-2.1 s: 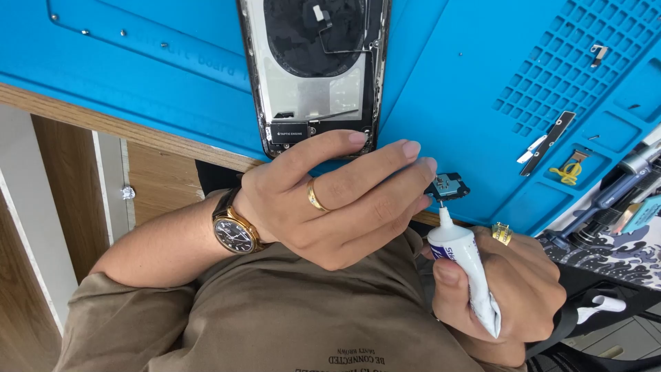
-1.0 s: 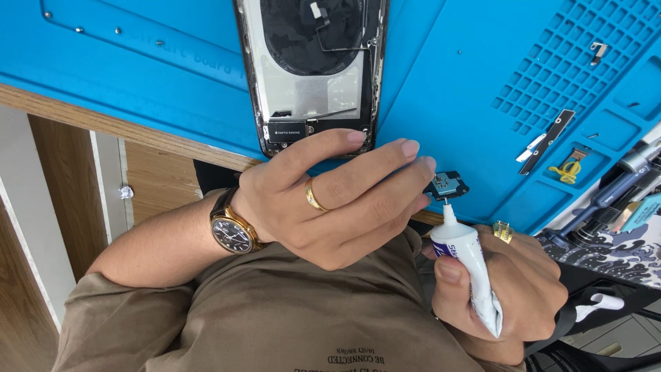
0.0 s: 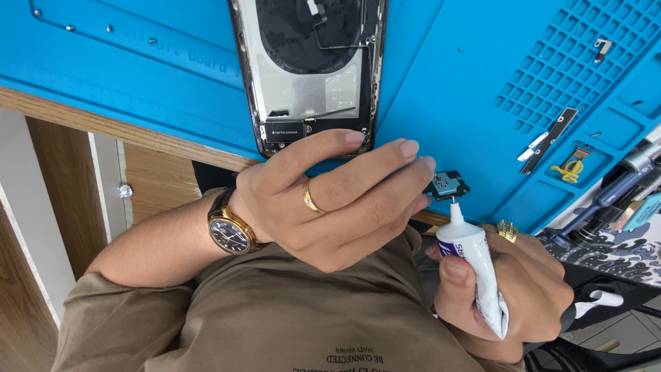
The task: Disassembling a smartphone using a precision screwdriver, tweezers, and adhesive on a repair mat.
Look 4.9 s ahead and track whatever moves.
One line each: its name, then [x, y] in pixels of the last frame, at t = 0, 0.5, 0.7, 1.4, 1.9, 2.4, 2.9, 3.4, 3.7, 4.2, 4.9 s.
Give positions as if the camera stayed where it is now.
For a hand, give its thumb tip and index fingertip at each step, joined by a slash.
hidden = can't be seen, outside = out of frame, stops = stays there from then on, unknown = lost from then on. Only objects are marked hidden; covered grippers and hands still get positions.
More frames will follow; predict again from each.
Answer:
white and purple glue tube: [476, 267] [479, 264] [480, 264] [483, 267] [481, 268] [482, 279] [472, 262] [470, 262] [470, 263] [460, 269] [458, 262]
small black speaker module: [446, 186] [445, 183] [444, 184] [444, 185] [442, 186] [441, 184] [439, 181] [438, 181] [439, 181] [437, 181] [433, 181]
left hand: [425, 205]/[430, 168] [422, 203]/[429, 170] [423, 206]/[428, 169] [424, 208]/[429, 172] [423, 210]/[427, 173] [420, 201]/[426, 168] [418, 200]/[421, 169] [413, 198]/[420, 168] [420, 199]/[420, 172] [417, 197]/[417, 170] [414, 199]/[416, 168]
right hand: [457, 254]/[445, 248] [457, 251]/[452, 250] [459, 247]/[451, 248] [463, 252]/[457, 258] [458, 251]/[446, 253] [460, 269]/[458, 263] [454, 246]/[444, 238] [454, 244]/[442, 238] [454, 247]/[447, 246] [436, 263]/[439, 249] [443, 251]/[438, 237]

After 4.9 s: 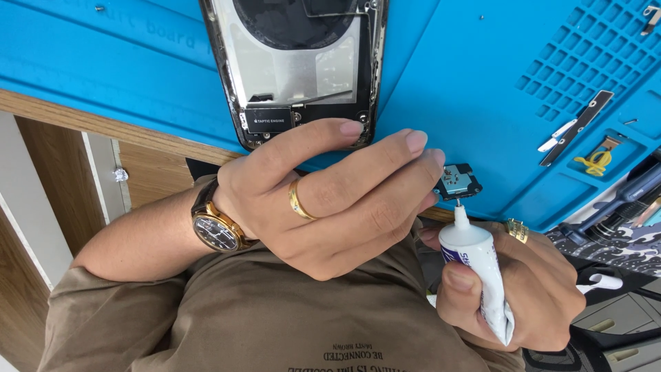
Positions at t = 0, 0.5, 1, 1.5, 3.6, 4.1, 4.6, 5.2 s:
white and purple glue tube: [477, 269] [477, 270] [475, 270] [446, 301] outside [602, 370] outside [385, 278]
right hand: [462, 258]/[452, 238] [462, 260]/[454, 242] [457, 259]/[449, 247] [417, 305]/[449, 301] outside outside/[625, 334] outside outside

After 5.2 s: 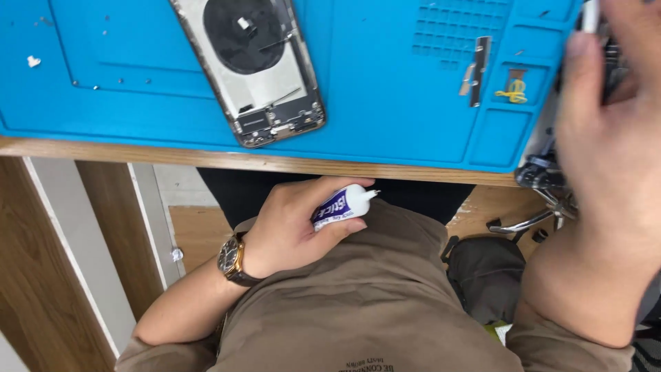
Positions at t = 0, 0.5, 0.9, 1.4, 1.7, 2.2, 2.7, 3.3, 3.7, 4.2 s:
white and purple glue tube: [339, 207] [303, 210] [317, 219] [312, 222] [308, 224] [307, 225] [313, 222] stops
white glue cap with pin: [590, 17] [468, 136] [388, 214] [383, 220] [384, 223] [388, 223] [384, 220] [390, 214] stops
left hand: [360, 223]/[364, 186] [322, 230]/[325, 188] [337, 236]/[339, 197] [331, 241]/[333, 201] [326, 243]/[332, 203] [326, 239]/[329, 204] [335, 238]/[333, 193] [329, 231]/[334, 184] [328, 226]/[333, 183] [323, 222]/[331, 183]
right hand: [583, 35]/outside [490, 246]/[467, 196] [389, 200]/[389, 202] [381, 207]/[386, 208] [386, 210]/[389, 212] [388, 212]/[394, 210] [378, 208]/[388, 210] [384, 198]/[391, 206] stops

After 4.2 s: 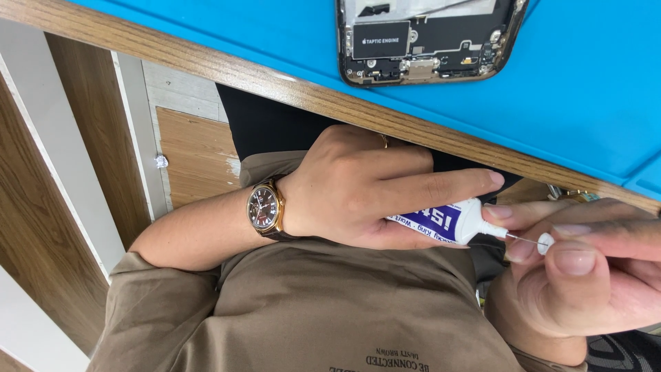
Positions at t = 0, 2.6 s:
opened smartphone chassis: [430, 29] [599, 110]
right hand: [573, 234]/[561, 240] outside

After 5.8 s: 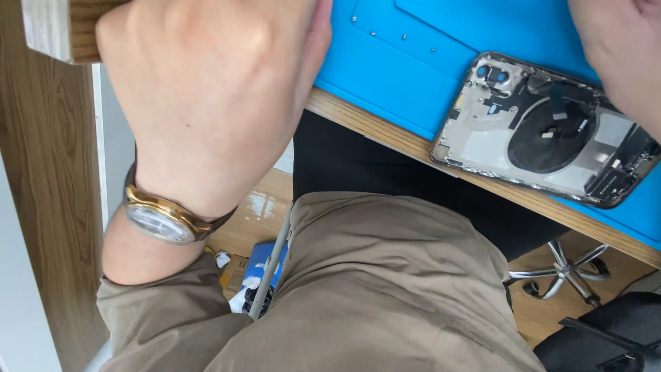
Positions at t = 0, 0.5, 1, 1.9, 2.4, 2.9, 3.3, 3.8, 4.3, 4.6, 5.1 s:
opened smartphone chassis: [547, 130] [547, 130] [553, 138] [555, 149] [548, 151] [525, 144] [526, 147] [530, 150] [524, 152] [543, 160] [557, 160]
black precision screwdriver: hidden hidden outside outside outside [635, 218] [632, 220] [610, 212] [596, 208] [600, 166] [583, 150]
left hand: outside/[269, 17] outside/[440, 16] [575, 207]/[640, 117] [608, 234]/[600, 125] [596, 239]/[588, 130] [560, 159]/[596, 129] [565, 156]/[581, 123] [566, 152]/[575, 124] [532, 219]/[553, 121] [544, 215]/[529, 120] [532, 150]/[485, 148]

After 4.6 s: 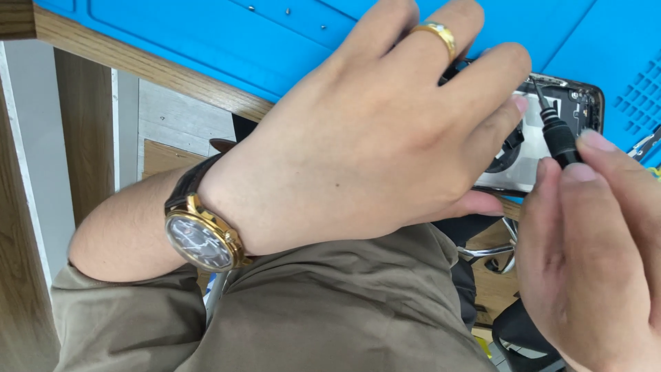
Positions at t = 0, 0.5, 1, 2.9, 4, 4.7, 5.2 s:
opened smartphone chassis: [501, 139] [501, 132] [512, 126] [510, 120] [511, 113] [506, 111] [503, 110]
black precision screwdriver: [561, 143] [543, 125] [562, 183] [654, 148] [595, 106] [625, 140] [635, 147]
left hand: [503, 202]/[483, 91] [487, 127]/[433, 127] [506, 180]/[459, 93] [511, 185]/[518, 98] [485, 207]/[543, 63] [504, 168]/[516, 54] [498, 163]/[508, 54]
right hand: [542, 173]/[576, 167] [541, 198]/[545, 139] [523, 200]/[520, 163] [649, 176]/[659, 151] [615, 174]/[641, 100] [605, 160]/[628, 139] [618, 158]/[626, 154]

